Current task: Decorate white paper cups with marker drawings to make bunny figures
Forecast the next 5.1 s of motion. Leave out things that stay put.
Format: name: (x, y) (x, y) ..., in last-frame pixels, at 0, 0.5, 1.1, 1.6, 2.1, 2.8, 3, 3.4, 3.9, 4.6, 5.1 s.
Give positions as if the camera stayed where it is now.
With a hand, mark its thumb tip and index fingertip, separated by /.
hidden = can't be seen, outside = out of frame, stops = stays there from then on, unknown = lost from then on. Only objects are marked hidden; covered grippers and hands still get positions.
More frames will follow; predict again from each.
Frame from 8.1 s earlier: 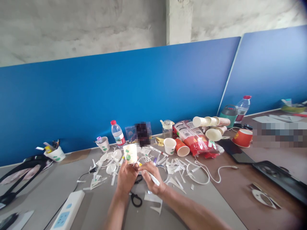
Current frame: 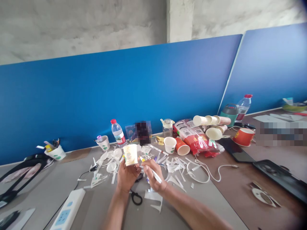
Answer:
white paper cup with green print: (130, 155) (130, 155) (130, 155) (126, 154) (131, 154) (139, 159) stops
white marker with yellow band: (153, 172) (149, 179) (151, 174) (154, 159) (159, 154) (159, 155) (159, 156) (162, 157) (163, 157) (162, 149) (156, 154)
white marker cap: hidden hidden hidden hidden hidden hidden hidden hidden (130, 172) (131, 161) (134, 163)
left hand: (128, 156)/(135, 152) (126, 156)/(135, 156) (127, 155)/(134, 155) (126, 155)/(129, 153) (136, 158)/(130, 153) (134, 164)/(131, 155) (130, 166)/(132, 158) (123, 168)/(125, 162) (130, 171)/(131, 172) (131, 162)/(133, 160) (132, 160)/(134, 164)
right hand: (146, 166)/(139, 168) (141, 174)/(134, 175) (143, 169)/(138, 169) (153, 156)/(149, 150) (159, 154)/(155, 146) (157, 153)/(154, 147) (155, 154)/(154, 149) (156, 152)/(155, 150) (157, 152)/(156, 151) (160, 146)/(158, 150) (156, 153)/(153, 155)

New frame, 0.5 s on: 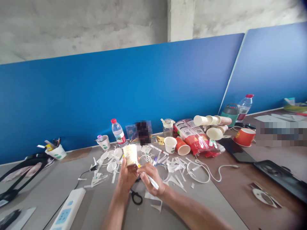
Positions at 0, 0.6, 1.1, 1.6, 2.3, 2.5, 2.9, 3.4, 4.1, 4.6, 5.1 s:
white paper cup with green print: (130, 155) (130, 154) (126, 153) (131, 154) (139, 159) stops
white marker with yellow band: (149, 178) (151, 174) (154, 158) (159, 154) (160, 154) (159, 156) (162, 157) (163, 158) (163, 150) (157, 154) (155, 157)
white marker cap: hidden hidden hidden hidden hidden hidden hidden (130, 172) (132, 162) (135, 164) (138, 165)
left hand: (126, 155)/(135, 156) (127, 155)/(134, 155) (126, 154)/(129, 153) (136, 158)/(130, 152) (134, 164)/(132, 155) (130, 165)/(132, 158) (123, 168)/(125, 162) (130, 170)/(131, 171) (131, 161)/(133, 160) (132, 160)/(134, 163) (134, 161)/(134, 165)
right hand: (141, 174)/(134, 174) (143, 169)/(138, 169) (153, 156)/(149, 149) (159, 154)/(155, 146) (157, 153)/(155, 147) (155, 154)/(154, 148) (156, 152)/(155, 150) (158, 152)/(156, 151) (160, 146)/(158, 150) (156, 152)/(153, 155) (153, 156)/(150, 158)

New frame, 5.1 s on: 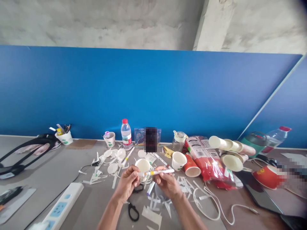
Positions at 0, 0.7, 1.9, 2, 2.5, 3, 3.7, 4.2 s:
white marker cap: (141, 174) (144, 175) (145, 178) (146, 179) (146, 179) (163, 185) (160, 180) (160, 180)
left hand: (139, 171)/(138, 174) (141, 173)/(141, 175) (142, 180)/(145, 179) (142, 180)/(147, 179) (142, 181)/(147, 180) (123, 162)/(127, 158) (145, 174)/(137, 157) (142, 170)/(136, 157)
right hand: (160, 171)/(156, 171) (157, 173)/(153, 172) (158, 172)/(155, 174) (158, 172)/(155, 174) (157, 171)/(154, 173) (164, 159)/(162, 173) (161, 164)/(160, 158) (164, 162)/(162, 156)

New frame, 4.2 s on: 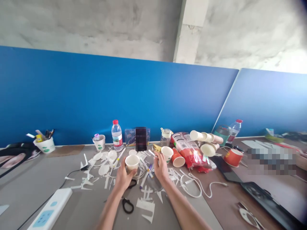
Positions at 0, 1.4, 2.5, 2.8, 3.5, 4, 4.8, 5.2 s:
left hand: (135, 168)/(128, 157) (135, 168)/(130, 159) (139, 167)/(143, 168) (148, 171)/(148, 176) (141, 168)/(142, 163) (144, 171)/(143, 159) (144, 170)/(145, 168) (142, 170)/(144, 171)
right hand: (154, 157)/(152, 153) (159, 190)/(155, 188) (155, 162)/(156, 167) (160, 159)/(159, 169) (155, 164)/(155, 168) (150, 169)/(142, 168) (152, 168)/(147, 170) (153, 168)/(147, 169)

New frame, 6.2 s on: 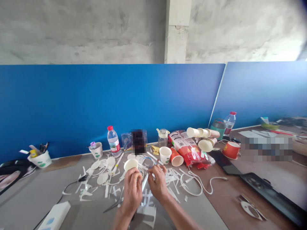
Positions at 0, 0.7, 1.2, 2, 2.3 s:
left hand: (139, 176)/(142, 177) (138, 176)/(143, 178) (120, 170)/(122, 170) (125, 170)/(125, 161) (125, 167)/(120, 160)

